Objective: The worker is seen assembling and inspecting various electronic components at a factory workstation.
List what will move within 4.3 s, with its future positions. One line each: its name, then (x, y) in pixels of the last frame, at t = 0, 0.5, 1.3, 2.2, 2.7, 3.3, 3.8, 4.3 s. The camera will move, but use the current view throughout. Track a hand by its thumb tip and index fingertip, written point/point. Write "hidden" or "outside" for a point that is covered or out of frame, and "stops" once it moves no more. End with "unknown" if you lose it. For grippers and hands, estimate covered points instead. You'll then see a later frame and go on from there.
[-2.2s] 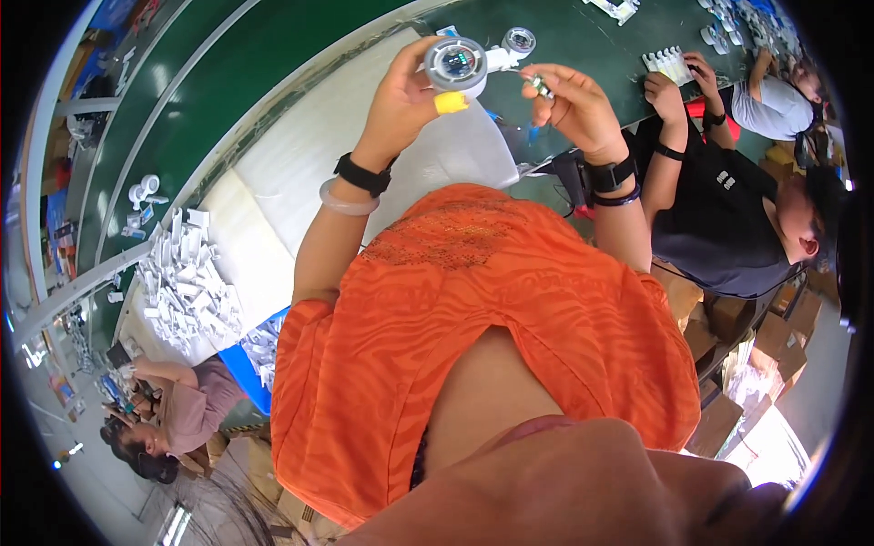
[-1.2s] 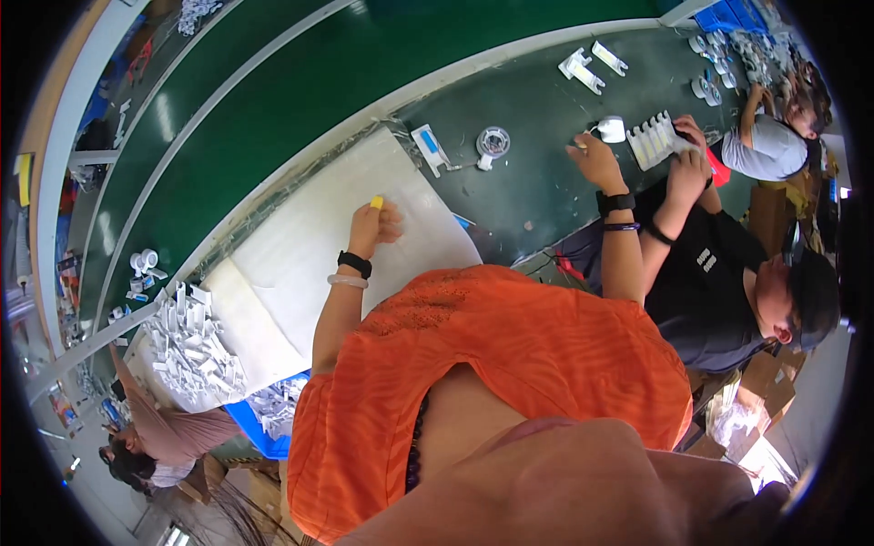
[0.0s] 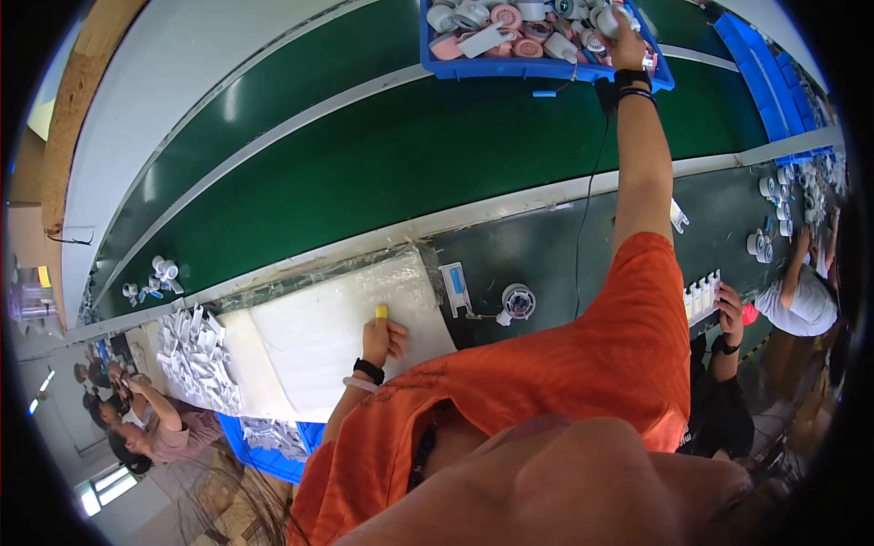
white mini fan head with grey ring and wired circuit board: (701, 386) (701, 386) (701, 386) (701, 386) (701, 386) (701, 386) (701, 386) (672, 348)
white mini fan head with grey ring and wired blue battery: (609, 20) (615, 3) (415, 453) (364, 492) (359, 475) (362, 446) (353, 342) (340, 335)
left hand: (381, 316)/(402, 334) (383, 315)/(403, 331) (378, 378)/(432, 349) (364, 481)/(399, 435) (331, 408)/(390, 403) (338, 384)/(390, 382) (355, 315)/(358, 310) (329, 317)/(311, 305)
right hand: (604, 16)/(611, 18) outside (450, 418)/(420, 372) (420, 467)/(409, 446) (429, 474)/(418, 456) (426, 449)/(419, 430) (601, 383)/(615, 366) (690, 362)/(724, 350)

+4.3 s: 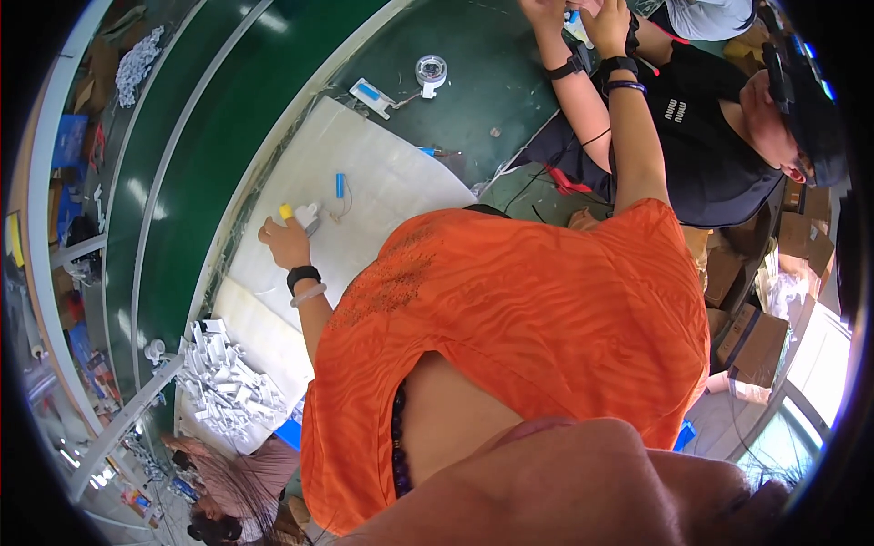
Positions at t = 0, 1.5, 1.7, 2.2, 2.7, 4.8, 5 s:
white mini fan head with grey ring and wired circuit board: (579, 16) (378, 86) (377, 100) (381, 109) (343, 173) (327, 197) (337, 196)
left hand: (288, 212)/(270, 219) (395, 147)/(375, 120) (389, 162)/(364, 137) (385, 175)/(369, 153) (369, 182)/(351, 144) (279, 205)/(306, 176) (293, 203)/(316, 178)
right hand: (598, 7)/outside (383, 61)/(362, 67) (383, 73)/(361, 77) (389, 80)/(363, 91) (357, 200)/(344, 145) (394, 224)/(382, 215) (399, 233)/(387, 224)

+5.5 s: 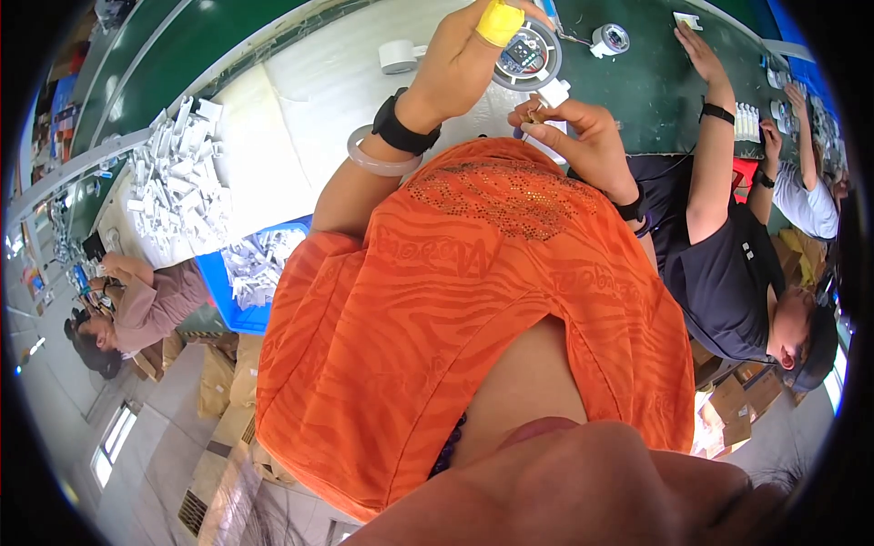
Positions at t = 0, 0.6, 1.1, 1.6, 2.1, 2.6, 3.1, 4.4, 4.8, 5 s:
white mini fan head with grey ring and wired circuit board: (526, 56) (525, 55) (525, 60) (529, 64) (531, 67) (521, 56) (496, 67) (447, 95) (440, 91) (438, 98)
left hand: (515, 39)/(545, 35) (517, 41)/(547, 34) (516, 41)/(546, 35) (521, 48)/(547, 39) (528, 45)/(556, 38) (513, 18)/(546, 28) (473, 17)/(519, 32) (430, 39)/(461, 66) (417, 41)/(451, 65) (414, 48)/(446, 70)
right hand: (530, 134)/(523, 118) (532, 131)/(526, 116) (529, 135)/(523, 122) (528, 135)/(522, 122) (527, 135)/(518, 121) (528, 132)/(523, 123) (564, 94)/(562, 72) (575, 72)/(578, 64) (612, 7)/outside outside

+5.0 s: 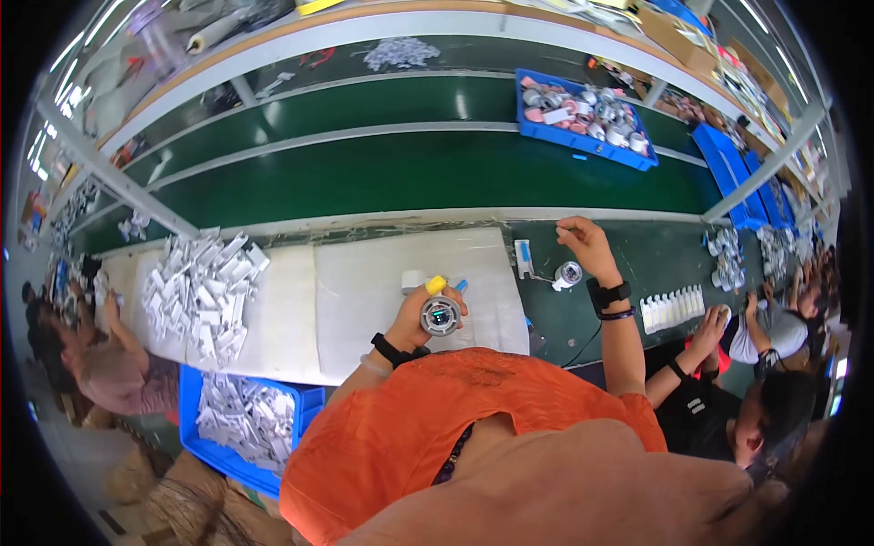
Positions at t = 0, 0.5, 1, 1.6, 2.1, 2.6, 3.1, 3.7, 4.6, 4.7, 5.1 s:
white mini fan head with grey ring and wired circuit board: (440, 315) (445, 325) (436, 328) (437, 320) (452, 294) (473, 309) (478, 314) (478, 319) (477, 324) (477, 324) (462, 310)
left hand: (432, 278)/(449, 297) (442, 288)/(456, 306) (443, 295)/(451, 311) (434, 284)/(444, 302) (444, 255)/(459, 278) (467, 269)/(484, 291) (481, 278)/(489, 296) (482, 285)/(490, 301) (474, 282)/(487, 303) (475, 282)/(487, 303) (454, 269)/(476, 293)
right hand: (560, 235)/(559, 226) (532, 265)/(530, 262) (524, 281)/(522, 279) (521, 303)/(518, 301) (520, 317)/(516, 314) (499, 317)/(498, 307) (501, 326)/(493, 318) (500, 336)/(490, 327) (500, 310)/(498, 301) (501, 309)/(497, 300) (501, 302)/(477, 304)

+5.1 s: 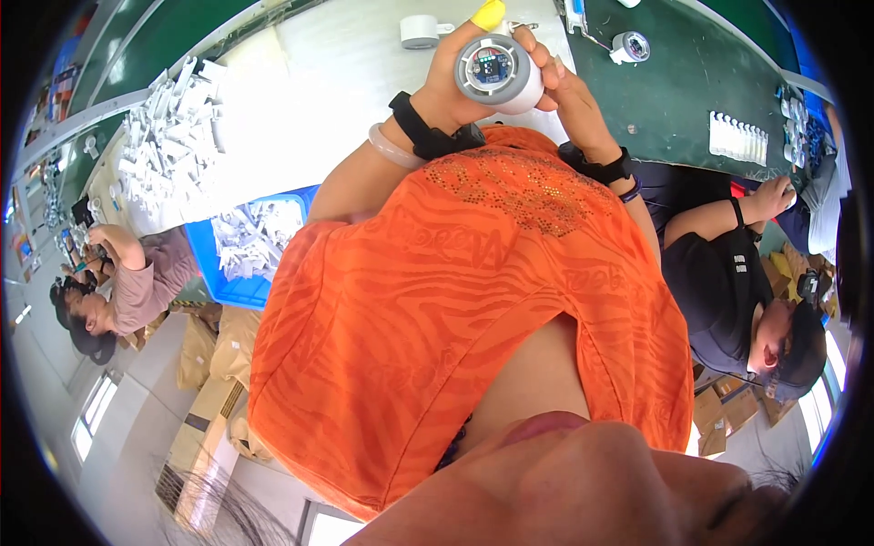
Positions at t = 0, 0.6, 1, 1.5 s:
white mini fan head with grey ring and wired circuit board: (497, 72) (527, 116) (535, 112) (530, 72)
left hand: (480, 8)/(522, 47) (518, 21)/(558, 72) (551, 48)/(573, 74) (506, 3)/(549, 29)
right hand: (556, 64)/(516, 60) (555, 69)/(518, 77) (560, 84)/(541, 71) (535, 115)/(570, 49)

